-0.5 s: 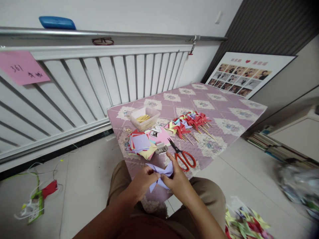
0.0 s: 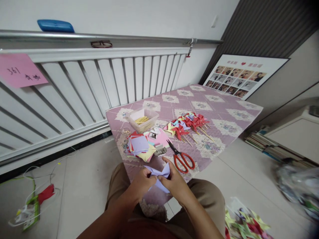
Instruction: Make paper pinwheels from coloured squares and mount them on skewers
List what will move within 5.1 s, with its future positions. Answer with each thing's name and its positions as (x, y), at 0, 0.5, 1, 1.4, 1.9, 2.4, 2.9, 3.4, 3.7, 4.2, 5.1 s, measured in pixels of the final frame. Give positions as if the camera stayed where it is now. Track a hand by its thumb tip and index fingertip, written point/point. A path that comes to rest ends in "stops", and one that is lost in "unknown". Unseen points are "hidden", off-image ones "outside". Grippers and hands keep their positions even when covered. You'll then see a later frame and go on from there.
lilac paper pinwheel: (159, 176) (148, 170) (149, 166) stops
left hand: (156, 176)/(159, 175) (147, 168)/(148, 171) (148, 166)/(149, 167) stops
right hand: (159, 175)/(161, 157) (168, 166)/(168, 170) (161, 152)/(160, 150) (160, 151)/(160, 151) (160, 150)/(160, 152) (158, 152)/(159, 153) (157, 151)/(160, 153) (157, 151)/(160, 153) (160, 151)/(159, 153) (164, 165)/(163, 166) (165, 163)/(166, 167)

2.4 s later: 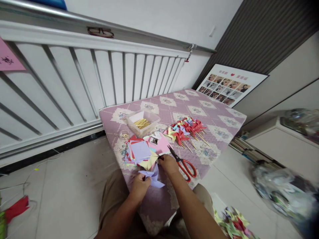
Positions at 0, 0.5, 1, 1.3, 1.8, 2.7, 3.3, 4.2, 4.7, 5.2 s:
lilac paper pinwheel: (152, 177) (152, 177) (152, 176) (151, 176) (151, 176) (152, 176) (157, 180) (173, 189) (175, 190) (175, 191)
small metal pin: hidden hidden hidden hidden hidden hidden (170, 189) (177, 196) (179, 198) (179, 199)
left hand: (150, 177)/(152, 175) (150, 177)/(152, 175) (149, 177)/(152, 174) (149, 177)/(152, 175) (150, 177)/(151, 175) (150, 177)/(152, 176) (157, 182)/(157, 180) (170, 191)/(170, 194) (173, 193)/(173, 197) (172, 194)/(172, 195)
right hand: (160, 160)/(160, 160) (158, 159)/(161, 160) (158, 158)/(161, 160) (162, 159)/(161, 161) (167, 174)/(165, 176) (170, 173)/(170, 177) (171, 186)/(172, 191) (180, 197)/(178, 202) (183, 199)/(181, 203) (183, 200)/(182, 206)

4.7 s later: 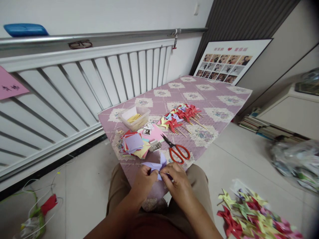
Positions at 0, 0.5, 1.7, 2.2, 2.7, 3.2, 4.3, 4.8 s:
lilac paper pinwheel: (157, 167) (157, 167) (160, 172) (162, 174) (160, 173) (160, 173) (155, 172) (146, 166)
small metal pin: (159, 172) (159, 173) hidden hidden hidden hidden (154, 174) (146, 166)
left hand: (157, 170)/(157, 174) (156, 171)/(157, 172) (155, 173)/(159, 175) (154, 177)/(157, 176) (153, 176)/(156, 176) (153, 177)/(157, 174) (152, 175)/(155, 172) (144, 165)/(147, 164)
right hand: (162, 172)/(161, 175) (162, 173)/(160, 178) (159, 174)/(157, 171) (160, 175)/(159, 174) (159, 175)/(157, 174) (159, 175)/(157, 173) (153, 173)/(152, 174) unknown

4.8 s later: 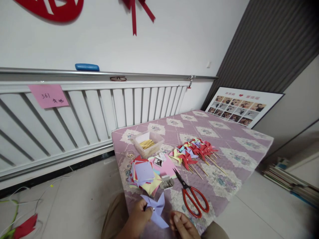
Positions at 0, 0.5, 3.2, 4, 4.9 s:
lilac paper pinwheel: (155, 209) (153, 201) (152, 202) (127, 224) (106, 226)
small metal pin: (154, 209) (152, 202) hidden (127, 222) (104, 226)
bunch of wooden skewers: hidden (145, 142) (155, 129) (169, 202) (145, 201)
left hand: (153, 208)/(155, 206) (150, 202)/(153, 201) (152, 201)/(154, 200) (126, 221)/(126, 218) (106, 226)/(102, 228)

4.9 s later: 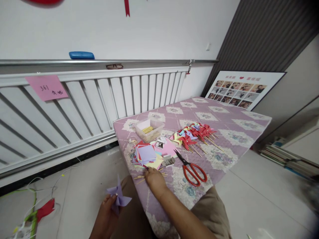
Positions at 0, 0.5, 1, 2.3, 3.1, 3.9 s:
lilac paper pinwheel: (118, 195) (134, 197) (136, 193) (128, 179) (130, 179) (147, 191)
small metal pin: (117, 195) (133, 197) hidden hidden hidden hidden
single wooden skewer: hidden hidden hidden (150, 181) (149, 182) (164, 199)
left hand: (118, 194)/(115, 196) (135, 195)/(133, 193) (137, 190)/(136, 188) (127, 181)/(126, 179) (129, 179)/(127, 177) (149, 188)/(148, 189)
right hand: (149, 175)/(146, 175) (153, 179)/(148, 173) (170, 177)/(166, 174) (168, 178)/(166, 177) (149, 184)/(146, 181) (161, 196)/(162, 203)

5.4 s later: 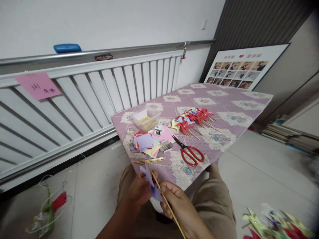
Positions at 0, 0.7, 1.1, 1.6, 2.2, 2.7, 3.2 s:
right hand: (159, 183)/(160, 195) (159, 184)/(160, 195) (158, 183)/(161, 196) (154, 187)/(157, 195) (153, 187)/(157, 196) (155, 188)/(158, 199) (156, 190)/(161, 199)

